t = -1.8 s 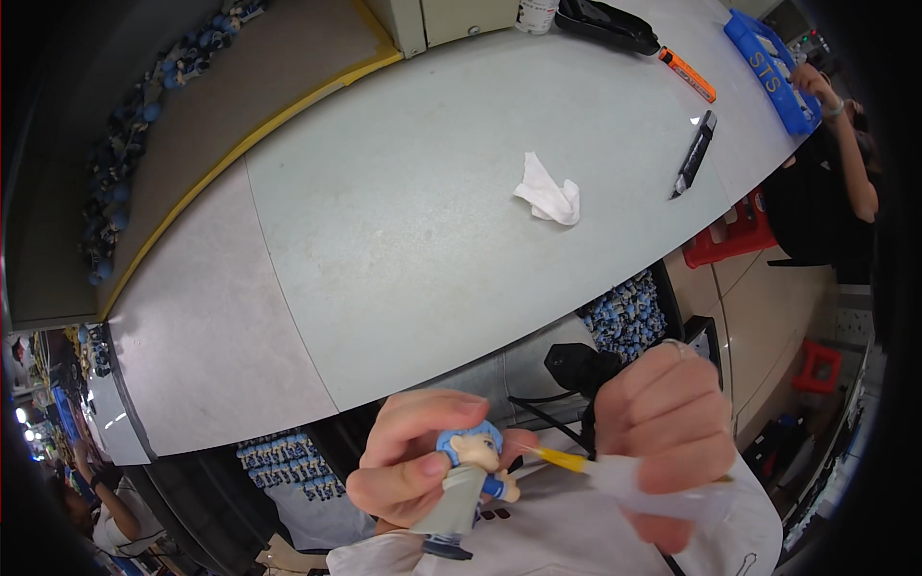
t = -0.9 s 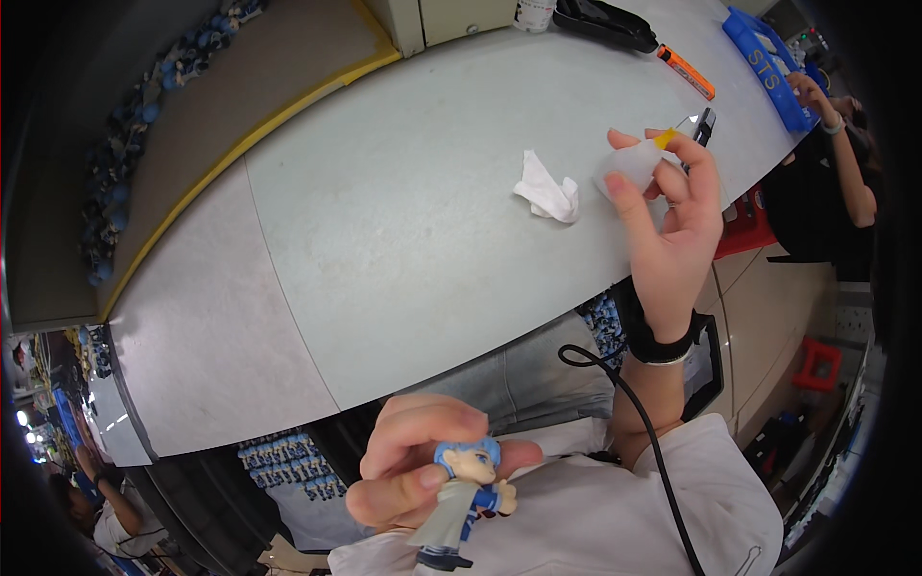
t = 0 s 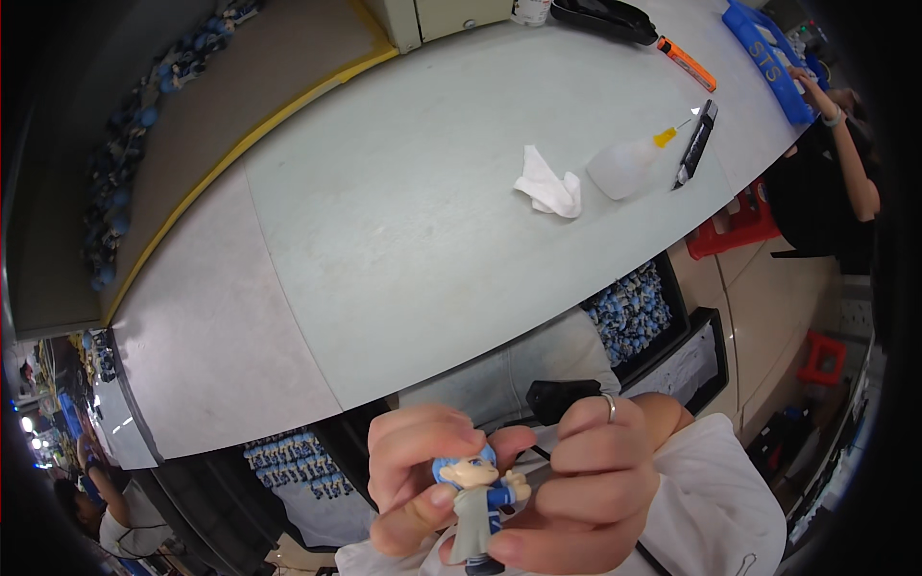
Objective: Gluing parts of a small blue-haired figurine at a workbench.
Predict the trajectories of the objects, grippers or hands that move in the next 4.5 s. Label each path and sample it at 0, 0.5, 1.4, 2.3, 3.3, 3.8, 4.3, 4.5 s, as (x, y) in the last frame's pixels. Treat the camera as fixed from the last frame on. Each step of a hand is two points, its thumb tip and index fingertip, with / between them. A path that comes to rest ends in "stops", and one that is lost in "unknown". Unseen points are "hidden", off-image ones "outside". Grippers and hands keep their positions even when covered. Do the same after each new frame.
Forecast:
blue-haired figurine: (478, 504) (505, 509) (457, 428) (465, 491) (554, 510) (552, 481) (534, 479) (538, 486)
left hand: (516, 445)/(455, 491) (531, 486)/(468, 436) (457, 420)/(419, 393) (489, 471)/(399, 480) (566, 461)/(473, 488) (556, 471)/(508, 442) (552, 455)/(496, 428) (554, 445)/(496, 441)
right hand: (477, 508)/(489, 533) (547, 534)/(532, 542) (501, 507)/(527, 499) (476, 531)/(495, 499) (546, 531)/(585, 519) (554, 516)/(575, 493) (550, 505)/(553, 490) (542, 491)/(559, 502)

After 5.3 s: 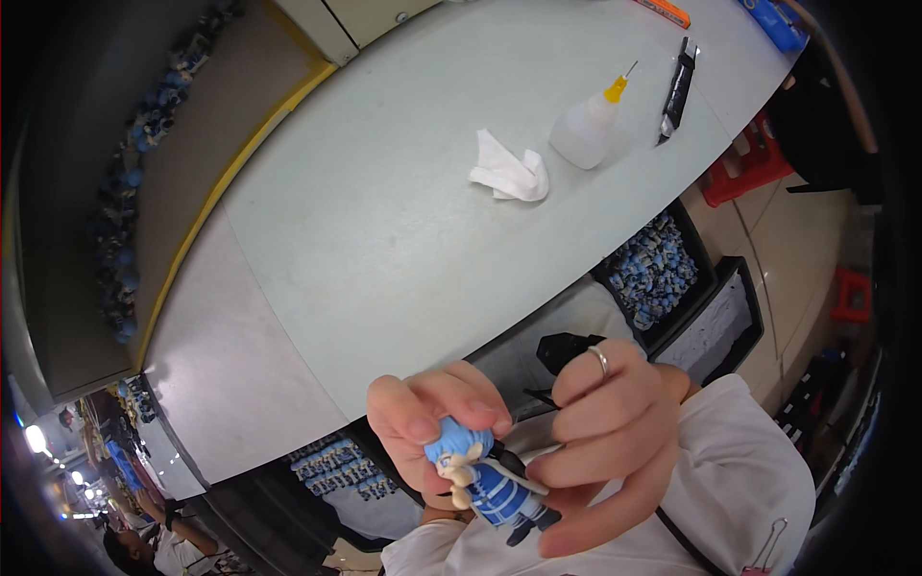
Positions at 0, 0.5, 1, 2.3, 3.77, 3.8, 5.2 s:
blue-haired figurine: (486, 480) (513, 488) (555, 481) (498, 404) (499, 408) (501, 408) (495, 436)
glue bottle with yellow nozzle: (588, 128) (588, 128) (588, 128) (748, 336) (745, 499) (757, 490) (691, 534)
left hand: (434, 492)/(423, 423) (493, 477)/(461, 431) (537, 493)/(518, 478) (528, 418)/(439, 444) (547, 420)/(474, 449) (549, 419)/(478, 449) (536, 436)/(462, 464)
right hand: (526, 502)/(538, 539) (560, 516)/(564, 510) (589, 447)/(566, 454) (782, 369)/(739, 234) (769, 543)/(752, 485) (779, 533)/(769, 476) outside/(708, 514)

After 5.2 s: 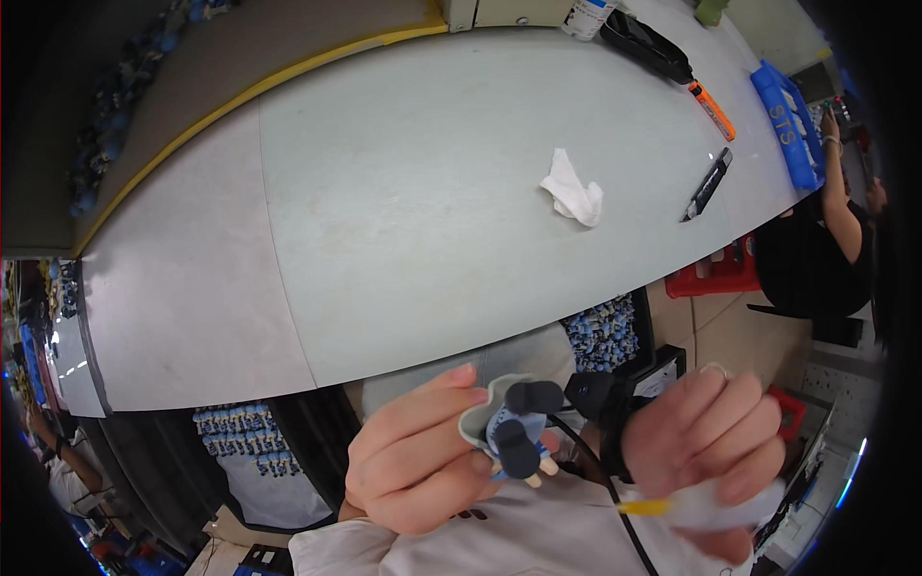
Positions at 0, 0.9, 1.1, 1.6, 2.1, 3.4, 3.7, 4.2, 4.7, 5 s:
blue-haired figurine: (511, 426) (522, 422) (519, 421) (514, 415) (512, 412) (452, 309) (492, 251) (460, 329) (436, 416) (471, 459)
glue bottle with yellow nozzle: (713, 505) (643, 525) (643, 524) (708, 528) (714, 175) (656, 162) stops
left hand: (542, 435)/(481, 449) (501, 430)/(478, 443) (502, 429)/(486, 445) (529, 422)/(499, 435) (539, 430)/(497, 439) (480, 352)/(450, 352) (484, 333)/(473, 340) (464, 360)/(435, 359) (463, 430)/(384, 475) (514, 450)/(420, 498)
right hand: (714, 556)/(715, 497) (592, 548)/(621, 495) (590, 545)/(623, 494) outside/(694, 510) (720, 192)/(731, 168) (472, 410)/(463, 370) (496, 340)/(482, 320) (498, 376)/(520, 374) (546, 361)/(543, 278) (531, 525)/(497, 386)

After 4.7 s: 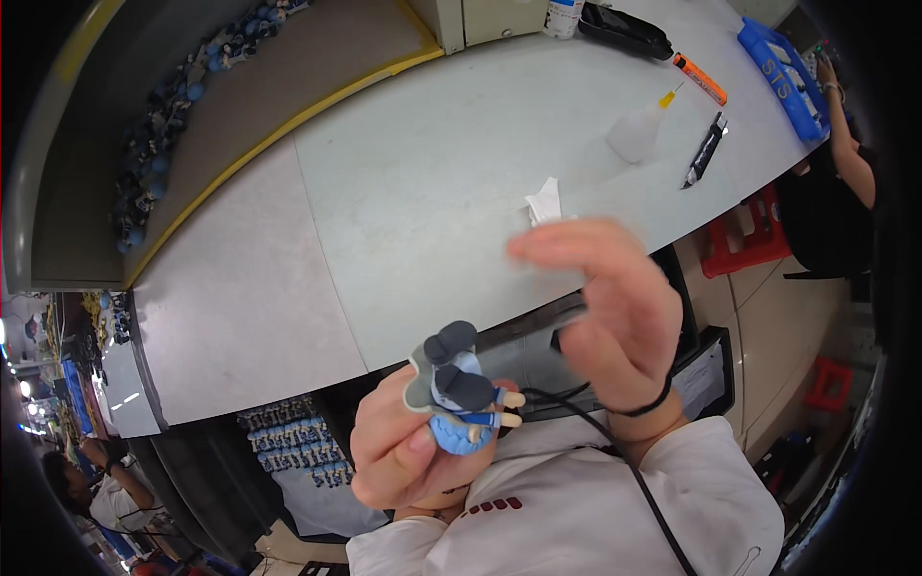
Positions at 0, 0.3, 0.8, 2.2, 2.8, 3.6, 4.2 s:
blue-haired figurine: (460, 389) (487, 421) (502, 415) (517, 488) (515, 469) (508, 465) (439, 418)
left hand: (486, 403)/(414, 439) (535, 420)/(444, 458) (545, 437)/(488, 441) (535, 468)/(491, 482) (537, 460)/(491, 478) (528, 466)/(482, 473) (466, 518)/(395, 382)
right hand: (548, 331)/(533, 259) (541, 479)/(501, 352) (547, 478)/(511, 346) (551, 534)/(533, 436) (562, 522)/(531, 413) (546, 523)/(521, 402) (514, 458)/(510, 418)

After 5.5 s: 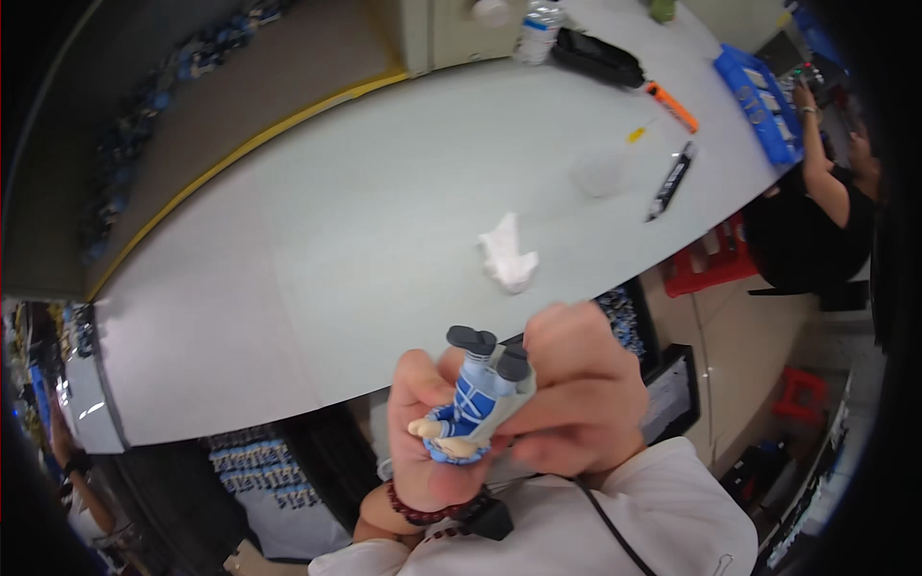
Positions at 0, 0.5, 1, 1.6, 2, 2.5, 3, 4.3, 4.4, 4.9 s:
blue-haired figurine: (477, 399) (455, 406) (446, 413) (469, 418) (514, 422) (444, 437) (441, 429) (440, 399) (449, 391) (450, 380)
glue bottle with yellow nozzle: (602, 170) (602, 170) (602, 170) (602, 170) (602, 170) (600, 166) (682, 294) (668, 370) (647, 250) (588, 178)
crumpled white tissue: (507, 255) (507, 255) (504, 268) (535, 449) (539, 385) (528, 221) (528, 221) (528, 221) (528, 221) (518, 223)
black utility knife: (670, 181) (670, 181) (670, 181) (670, 181) (670, 181) (652, 199) (655, 183) stops
left hand: (453, 470)/(428, 403) (500, 476)/(447, 375) (466, 506)/(444, 392) (470, 491)/(448, 397) (530, 492)/(484, 422) (522, 498)/(468, 420) (501, 504)/(456, 413) (494, 462)/(441, 363) (499, 460)/(450, 366) (475, 463)/(439, 368)
right hand: (514, 420)/(534, 381) (673, 194)/(665, 208) (527, 287)/(536, 269) (523, 421)/(525, 405) (552, 450)/(568, 445) (594, 182)/(646, 144) (707, 321)/(680, 222) (667, 410)/(651, 311) (646, 270)/(661, 204) (538, 261)/(548, 231)

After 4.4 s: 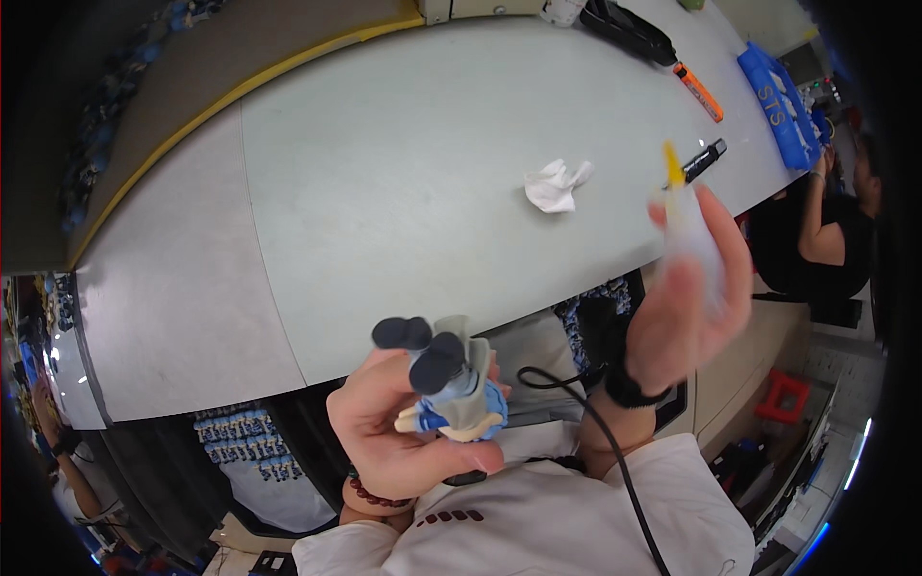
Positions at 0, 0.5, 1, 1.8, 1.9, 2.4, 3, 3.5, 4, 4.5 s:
blue-haired figurine: (452, 382) (456, 369) (494, 406) (536, 403) (539, 410) (545, 438) (548, 426) (546, 429) (560, 440) (561, 426)
glue bottle with yellow nozzle: (690, 238) (629, 147) stops
crumpled white tissue: (556, 187) (541, 189) (519, 358) (588, 350) (565, 343) (578, 375) (584, 361) (641, 365) (601, 364) (617, 365)
left hand: (508, 467)/(454, 350) (481, 472)/(441, 351) (521, 492)/(465, 414) (542, 488)/(502, 404) (544, 489)/(502, 410) (544, 506)/(513, 441) (555, 505)/(516, 430) (550, 512)/(524, 422) (558, 519)/(526, 441) (570, 532)/(504, 450)
right hand: (684, 260)/(702, 189) (558, 235)/(575, 202) (523, 473)/(527, 439) (601, 444)/(619, 424) (562, 449)/(578, 431) (549, 462)/(561, 459) (553, 450)/(566, 454) (672, 433)/(685, 413) (558, 454)/(576, 456) (578, 442)/(581, 448)

